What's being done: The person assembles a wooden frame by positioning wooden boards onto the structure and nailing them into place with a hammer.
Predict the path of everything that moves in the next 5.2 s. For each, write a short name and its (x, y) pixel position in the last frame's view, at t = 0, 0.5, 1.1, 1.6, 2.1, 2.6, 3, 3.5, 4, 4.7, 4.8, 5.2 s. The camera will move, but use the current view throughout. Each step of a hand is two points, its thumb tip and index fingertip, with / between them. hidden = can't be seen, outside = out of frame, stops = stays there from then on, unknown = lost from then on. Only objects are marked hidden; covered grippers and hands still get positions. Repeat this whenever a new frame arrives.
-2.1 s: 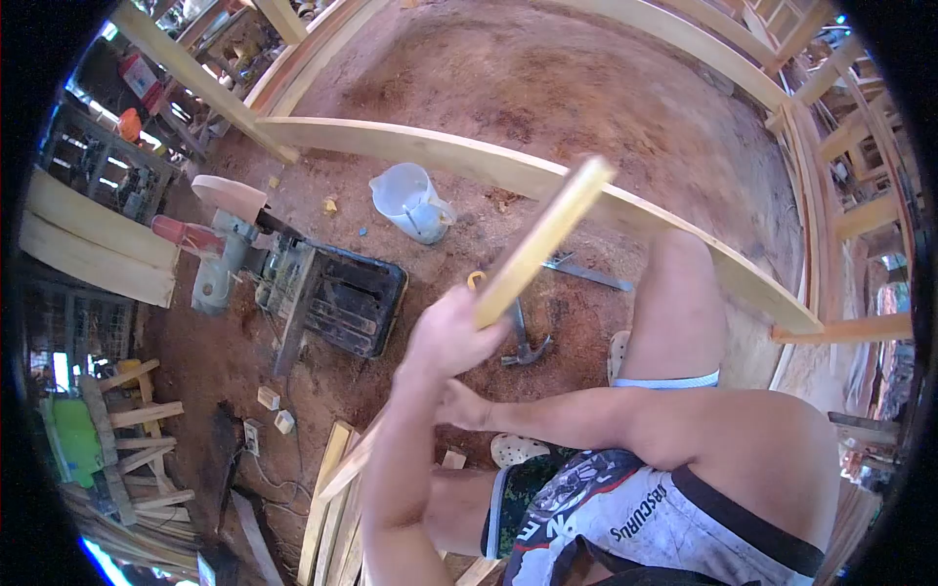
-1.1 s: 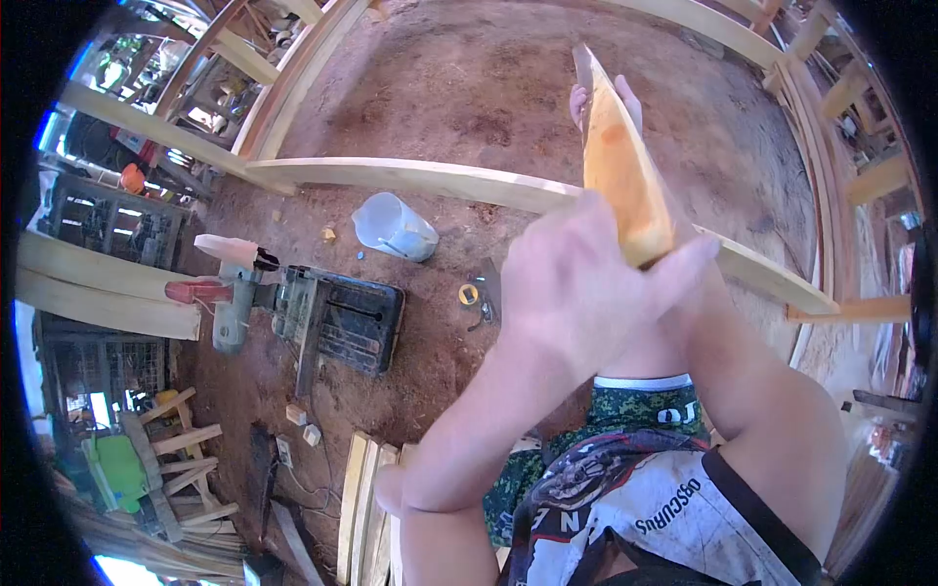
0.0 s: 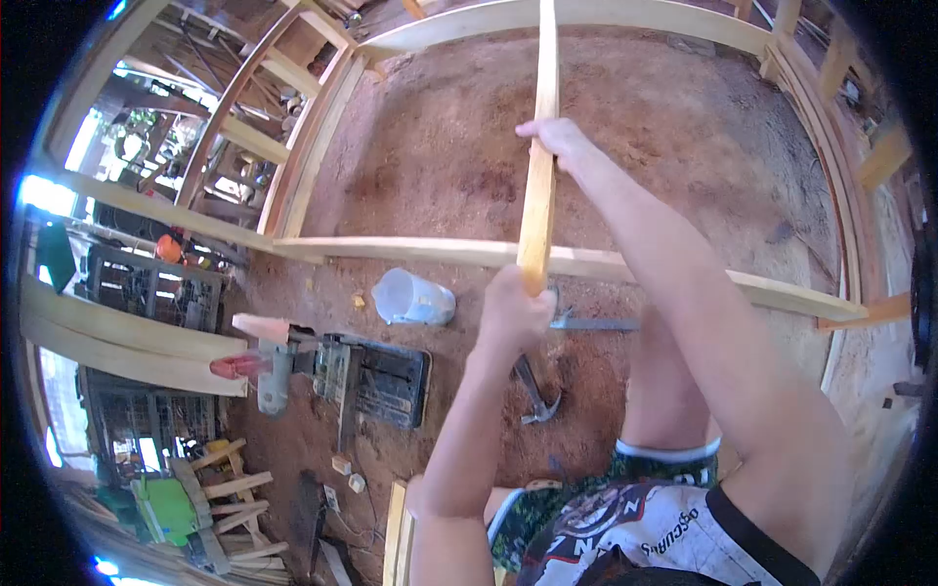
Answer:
narrow light wooden board: (545, 114) (550, 107) (536, 158) (531, 163) (530, 164) (531, 168) (525, 162) (537, 183) (554, 128) (558, 115) stops
left hand: (545, 296)/(535, 290) (567, 235)/(557, 235) (555, 227)/(539, 234) (538, 254)/(520, 255) (541, 249)/(522, 245) (551, 237)/(536, 243) (552, 234)/(533, 237) (558, 218)/(532, 234) (554, 230)/(533, 231) (561, 231)/(537, 233) (562, 232)/(540, 233) (568, 242)/(546, 238)
right hand: (518, 128)/(527, 131) (537, 123)/(545, 121) (532, 180)/(535, 191) (530, 177)/(542, 181) (531, 175)/(541, 181) (531, 181)/(535, 184) (535, 187)/(545, 187) (589, 244)/(582, 231) (580, 201)/(574, 175) (559, 190)/(561, 172) (639, 239)/(638, 218) (774, 523)/(770, 520)

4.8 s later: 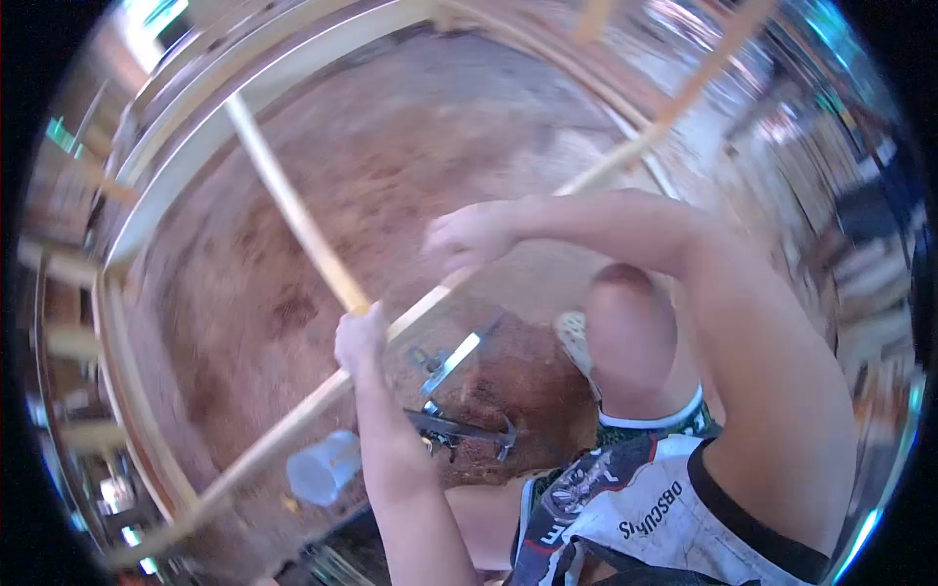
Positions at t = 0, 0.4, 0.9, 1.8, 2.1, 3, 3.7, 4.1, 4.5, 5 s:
narrow light wooden board: (292, 208) (308, 205) (475, 97) (227, 245) stops
left hand: (376, 307)/(359, 323) (387, 309)/(367, 323) (495, 133)/(467, 130) unknown
right hand: (442, 254)/(426, 237) (740, 302)/(734, 304) (710, 238)/(707, 241) (685, 228)/(694, 223) stops

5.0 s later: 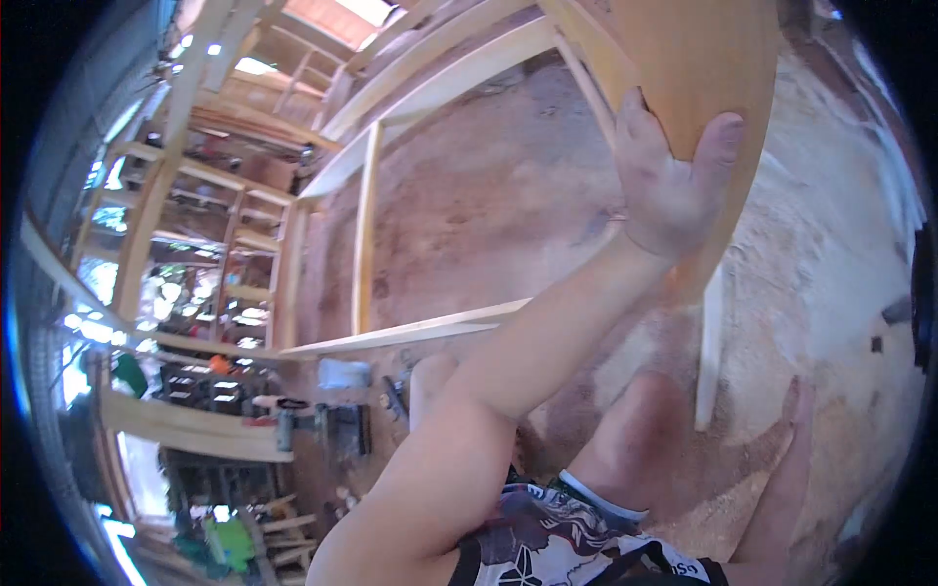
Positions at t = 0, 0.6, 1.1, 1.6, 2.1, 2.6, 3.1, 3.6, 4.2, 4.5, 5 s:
left hand: (738, 129)/(688, 81) (708, 164)/(675, 114) (668, 194)/(649, 174) (752, 13)/(755, 23) outside outside outside outside outside outside outside
right hand: (795, 386)/(807, 384) (661, 577)/(682, 569) (712, 555)/(719, 545) (780, 539)/(769, 537) unknown

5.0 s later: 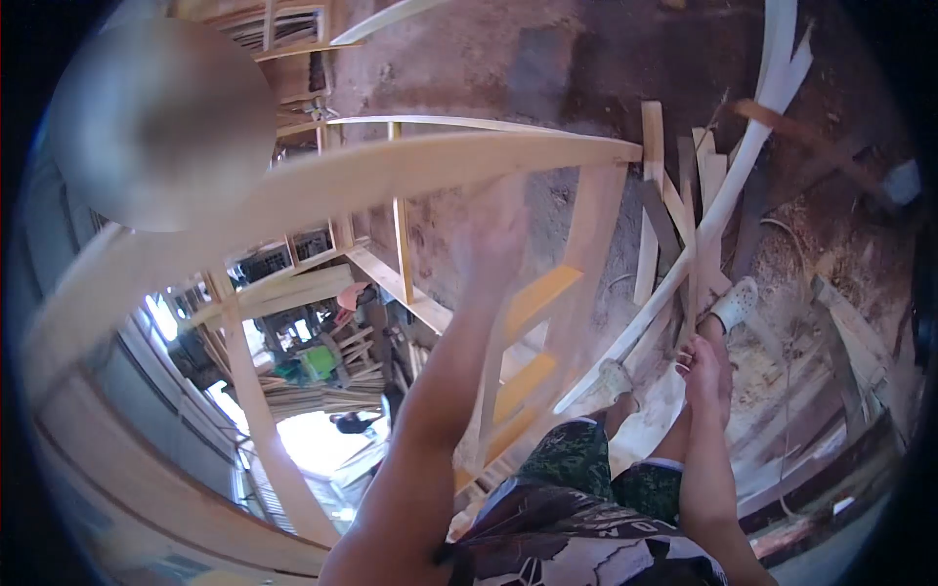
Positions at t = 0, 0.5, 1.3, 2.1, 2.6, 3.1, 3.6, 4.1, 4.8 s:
left hand: (519, 212)/(500, 202) (516, 435)/(513, 411) (403, 512)/(408, 501) (379, 493)/(387, 483) (478, 504)/(486, 498) (490, 539)/(496, 541) (416, 504)/(426, 504) (479, 519)/(484, 523) (405, 434)/(417, 431)
right hand: (698, 338)/(692, 336) (586, 390)/(582, 396) (244, 506)/(249, 500) (199, 432)/(206, 420) (203, 403)/(216, 395) (563, 547)/(576, 549) (462, 494)/(476, 492) (413, 475)/(420, 466) (367, 467)/(371, 453)

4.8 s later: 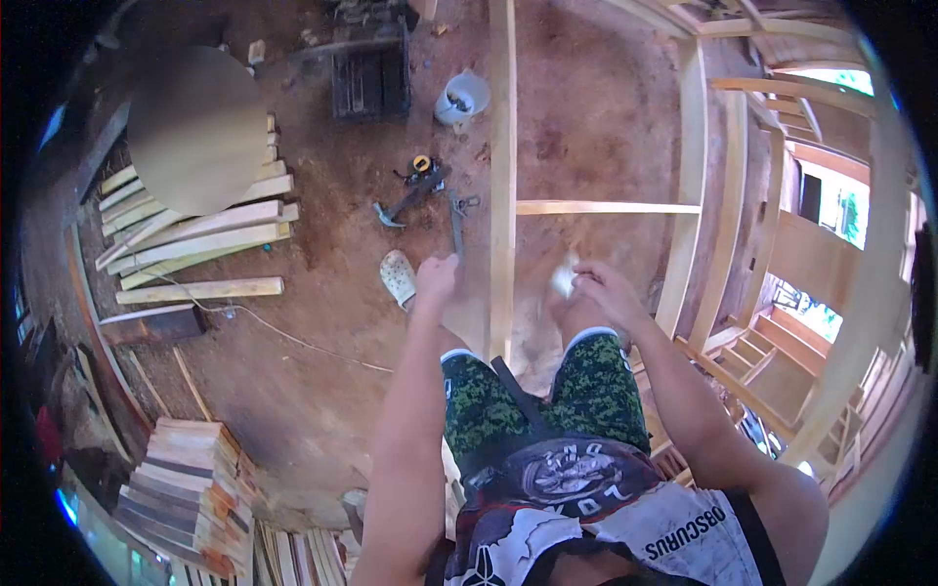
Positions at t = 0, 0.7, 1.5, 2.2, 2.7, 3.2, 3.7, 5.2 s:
claw hammer: (410, 198) (407, 205) (514, 90) (497, 87) (491, 86) (492, 82) (491, 89) (481, 78)
left hand: (453, 255)/(449, 265) (414, 188)/(418, 192) (471, 107)/(470, 108) (448, 111)/(449, 114) (446, 119)/(444, 119) (457, 105)/(452, 107) (448, 103)/(449, 102) (447, 117)/(442, 119)
right hand: (580, 278)/(576, 268) (559, 190)/(555, 190) (496, 53)/(513, 36) (489, 55)/(502, 37) (485, 66)/(510, 51) (485, 66)/(508, 50) (484, 62)/(508, 50) (484, 77)/(506, 60)

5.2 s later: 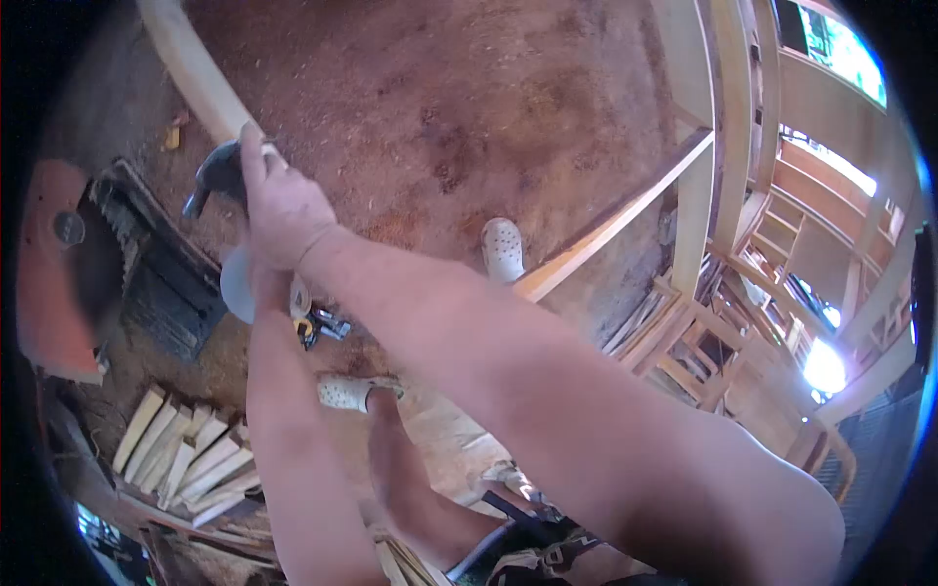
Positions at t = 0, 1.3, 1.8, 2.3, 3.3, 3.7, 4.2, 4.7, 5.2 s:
narrow light wooden board: (627, 212) (627, 212) (627, 212) (627, 212) (627, 212) (635, 180) (637, 183) (604, 216) (567, 242)
claw hammer: (256, 205) (739, 319) (747, 328) (759, 274) (751, 211) (698, 174) (687, 183) (691, 206) (562, 304)
left hand: (276, 230)/(273, 230) (728, 295)/(725, 283) (686, 347)/(692, 356) (753, 275)/(751, 269) (633, 166)/(619, 174) (628, 194)/(614, 183) (631, 194)/(617, 184) (633, 201)/(615, 188) (610, 243)/(588, 235)
right hand: (256, 221)/(265, 126) (738, 287)/(730, 294) (747, 309)/(738, 311) (756, 264)/(749, 261) (753, 207)/(747, 203) (695, 179)/(697, 175) (683, 190)/(685, 187) (686, 227)/(681, 219) (575, 306)/(564, 288)

